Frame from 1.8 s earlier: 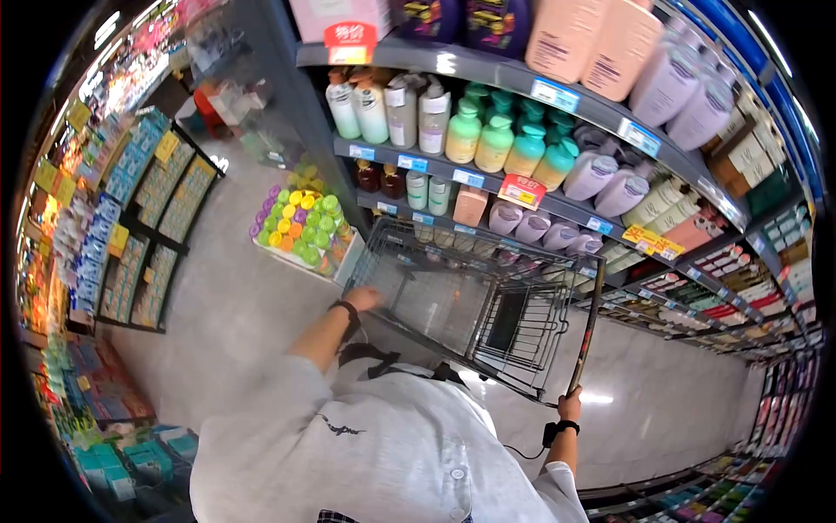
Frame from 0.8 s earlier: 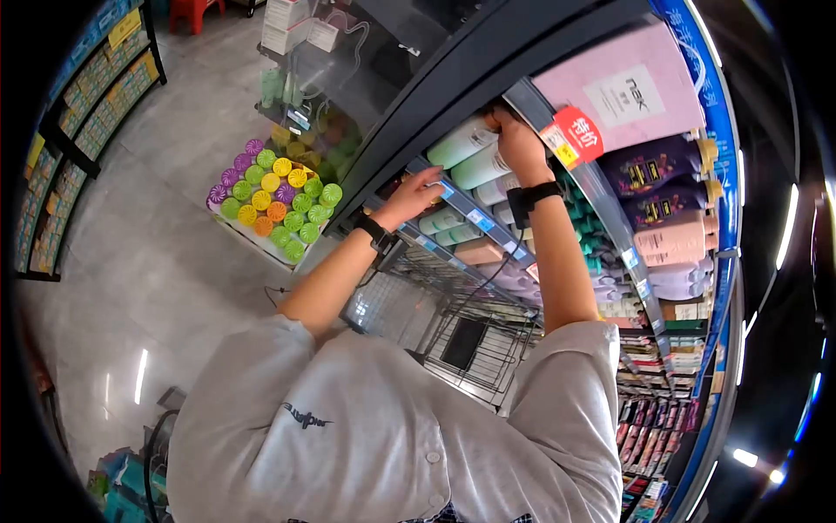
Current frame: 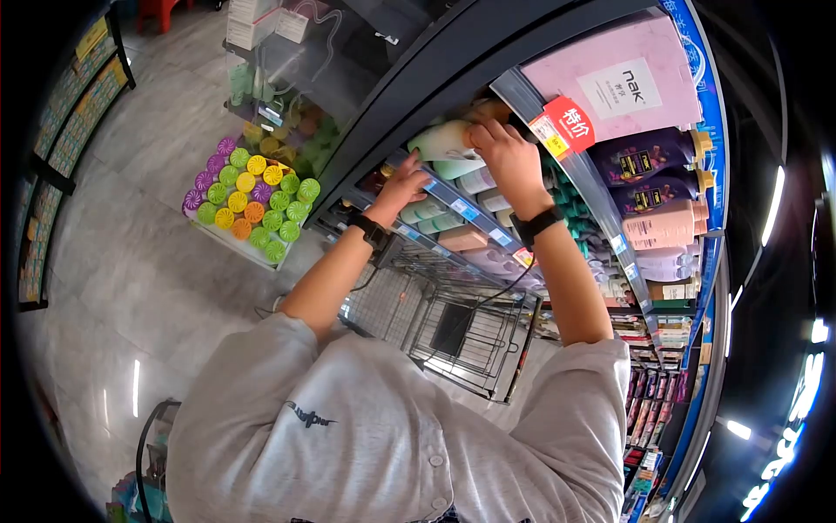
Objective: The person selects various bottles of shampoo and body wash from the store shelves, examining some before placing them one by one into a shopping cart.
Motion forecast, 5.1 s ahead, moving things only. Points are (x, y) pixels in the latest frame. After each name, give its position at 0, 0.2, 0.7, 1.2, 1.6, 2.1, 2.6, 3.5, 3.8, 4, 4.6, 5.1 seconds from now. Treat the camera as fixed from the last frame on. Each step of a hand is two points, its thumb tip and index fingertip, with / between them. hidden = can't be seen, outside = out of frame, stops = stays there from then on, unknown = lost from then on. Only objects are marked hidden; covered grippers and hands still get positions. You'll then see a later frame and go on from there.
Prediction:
white-green bottle with orange cap: (447, 140) (446, 144) (464, 238) (444, 326) (427, 343) (424, 349) stops
white-green bottle with orange cap: (460, 167) (460, 167) (460, 167) (460, 167) (460, 167) (460, 167) (460, 167) (478, 213) (467, 290) (455, 319) (433, 331) (432, 335)
left hand: (425, 166)/(416, 148) (424, 170)/(416, 149) (413, 213)/(418, 216) (430, 313)/(422, 316) (430, 345)/(422, 346) (405, 291)/(399, 292) (434, 187)/(434, 174) (430, 202)/(432, 199) (437, 278)/(431, 284) (439, 313)/(427, 312) (426, 331)/(420, 327) (420, 246)/(420, 241)
right hand: (484, 144)/(480, 135) (480, 148)/(479, 141) (501, 250)/(509, 231) (459, 327)/(463, 322) (433, 347)/(436, 343) (436, 345)/(438, 345) (514, 191)/(523, 175) (523, 232)/(532, 220) (500, 295)/(505, 287) (473, 322)/(477, 317) (441, 335)/(443, 331) (467, 301)/(470, 293)

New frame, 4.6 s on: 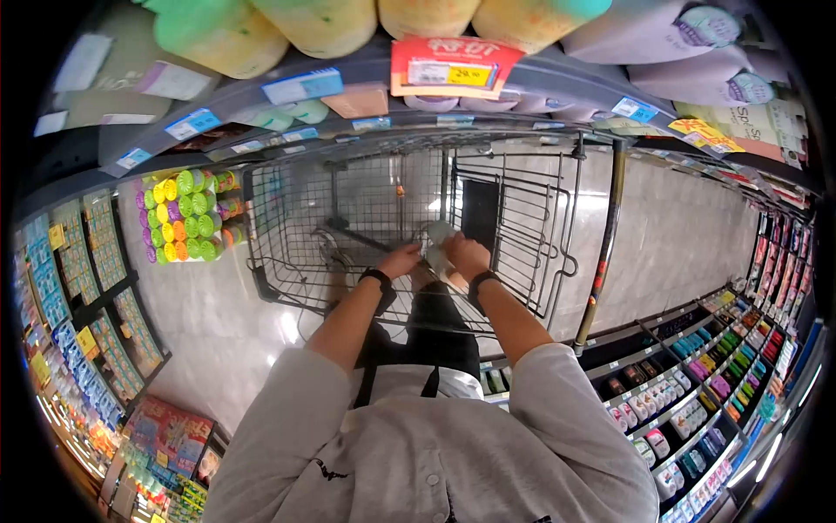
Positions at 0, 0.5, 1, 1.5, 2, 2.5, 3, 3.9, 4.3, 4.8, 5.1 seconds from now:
gray pump bottle: (98, 85) (98, 85) (96, 108) (95, 132) (256, 217) (438, 229) (437, 223) (443, 206) stops
gray pump bottle: (163, 72) (163, 72) (163, 72) (163, 72) (163, 72) (163, 72) (163, 72) (163, 72) (143, 63) (196, 196) (383, 280)
left hand: (421, 253)/(421, 241) (220, 213)/(231, 195) (104, 206)/(104, 157) (107, 207)/(119, 153) (199, 234)/(226, 201) (425, 212)/(424, 211) (428, 222)/(429, 221) (110, 215)/(126, 183) (124, 196)/(145, 155) (119, 230)/(142, 179) (346, 238)/(369, 259)
right hand: (451, 249)/(457, 238) (383, 232)/(390, 210) unknown

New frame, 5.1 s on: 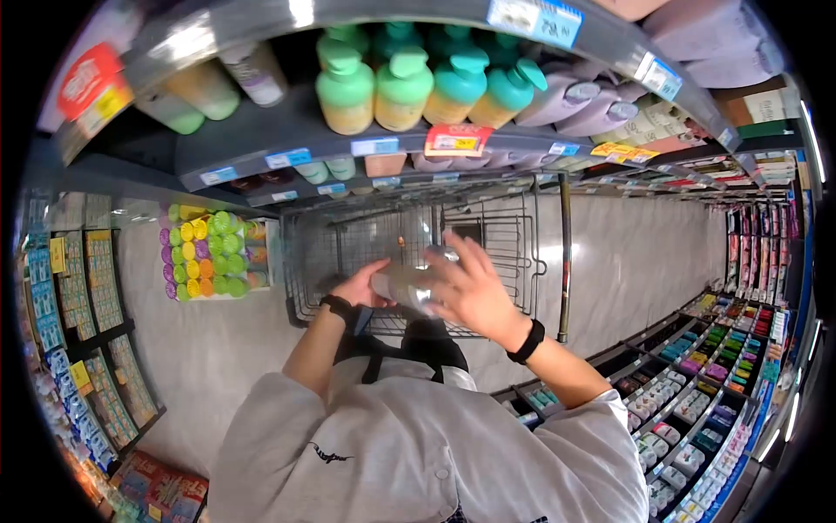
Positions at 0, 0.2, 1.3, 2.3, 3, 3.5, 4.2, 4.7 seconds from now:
gray pump bottle: (409, 286) (428, 302) (440, 256) stops
green-yellow pump bottle: (345, 92) (345, 92) (345, 92) (318, 111) (407, 269) (437, 216) stops
left hand: (384, 254)/(398, 271) (414, 263)/(423, 280) (345, 220)/(361, 225) (284, 160)/(301, 135) (385, 236)/(403, 261) (429, 207)/(423, 211) (427, 229)/(424, 233) (435, 243)/(434, 241)
right hand: (434, 306)/(427, 277) (467, 311)/(454, 283) (443, 243)/(446, 235) (304, 105)/(278, 78) (431, 282)/(431, 254) (450, 216)/(450, 204) (447, 231)/(450, 218) (451, 238)/(448, 227)

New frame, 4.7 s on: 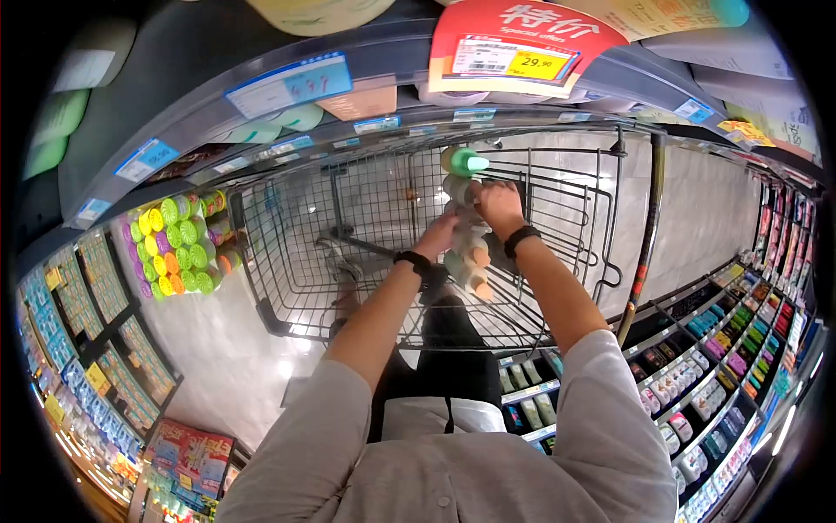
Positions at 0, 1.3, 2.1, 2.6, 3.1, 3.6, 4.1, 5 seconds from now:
green-yellow pump bottle: hidden hidden (314, 373) (438, 293) (438, 269) (439, 276) stops
teal-orange pump bottle: outside outside outside outside outside outside outside (420, 258)

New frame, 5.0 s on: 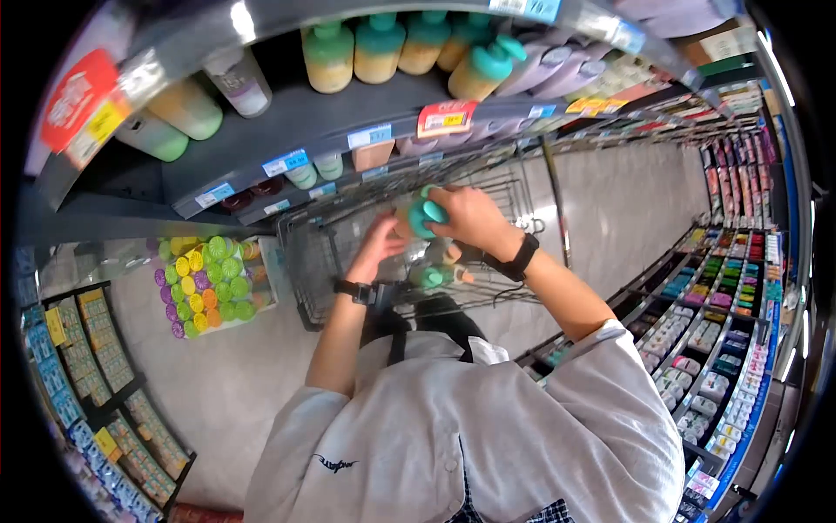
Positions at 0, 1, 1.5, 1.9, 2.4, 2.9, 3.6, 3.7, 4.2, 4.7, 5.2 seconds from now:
teal-orange pump bottle: (421, 217) (423, 265) stops
teal-orange pump bottle: (482, 72) (482, 72) (482, 72) (494, 69) (480, 149) (419, 239) stops
lavender pump bottle: (536, 68) (536, 68) (536, 68) (536, 68) (536, 68) (536, 68) (536, 68) (536, 68) (536, 68) (531, 68) (547, 89)
left hand: (392, 214)/(395, 208) (406, 240)/(405, 245) (407, 160)/(415, 156) (478, 92)/(466, 66) (451, 153)/(450, 126) (408, 229)/(408, 235) (407, 231)/(405, 235) (397, 230)/(397, 233) (376, 214)/(385, 213) (493, 139)/(496, 137) (547, 112)/(518, 84)
right hand: (433, 220)/(438, 200) (428, 258)/(430, 254) (506, 150)/(506, 135) (493, 57)/(511, 36) (523, 136)/(534, 107) (440, 238)/(438, 225) (429, 242)/(427, 235) (430, 251)/(430, 238) (523, 206)/(519, 195) (576, 49)/(585, 32) (580, 90)/(586, 72)

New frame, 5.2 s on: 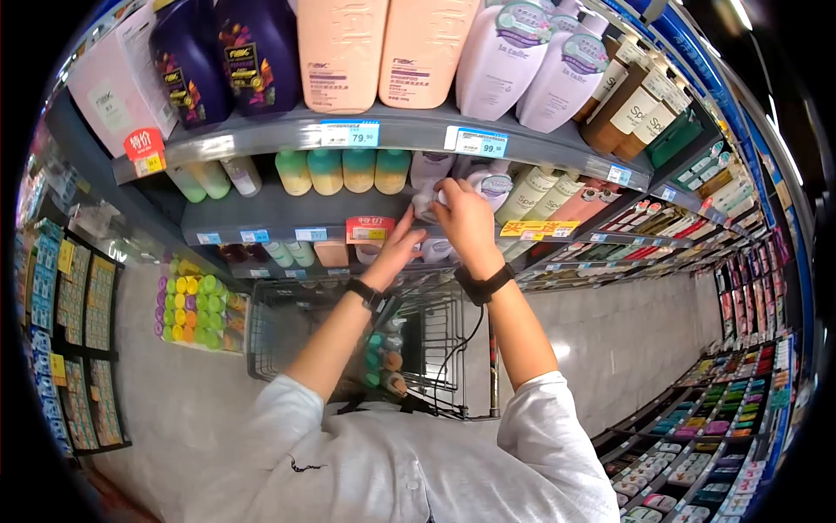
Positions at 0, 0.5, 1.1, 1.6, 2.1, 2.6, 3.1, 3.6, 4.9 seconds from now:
lavender pump bottle: (430, 205) (394, 279) (354, 334) (371, 316) stops
lavender pump bottle: (489, 187) (489, 187) (489, 187) (489, 187) (489, 187) (489, 187) (480, 189) (469, 200) (340, 380)
left hand: (421, 225)/(412, 203) (358, 282)/(371, 267) (334, 317)/(343, 323) (360, 318)/(370, 325) (316, 325)/(325, 328) (319, 297)/(332, 301) (455, 214)/(454, 202) (461, 223)/(454, 187) (312, 387)/(324, 356)
right hand: (437, 200)/(443, 184) (407, 248)/(415, 240) (359, 328)/(359, 315) (375, 316)/(372, 307) (376, 337)/(377, 322) (433, 337)/(434, 332) (492, 196)/(521, 174) (482, 219)/(505, 186) (335, 381)/(338, 364)

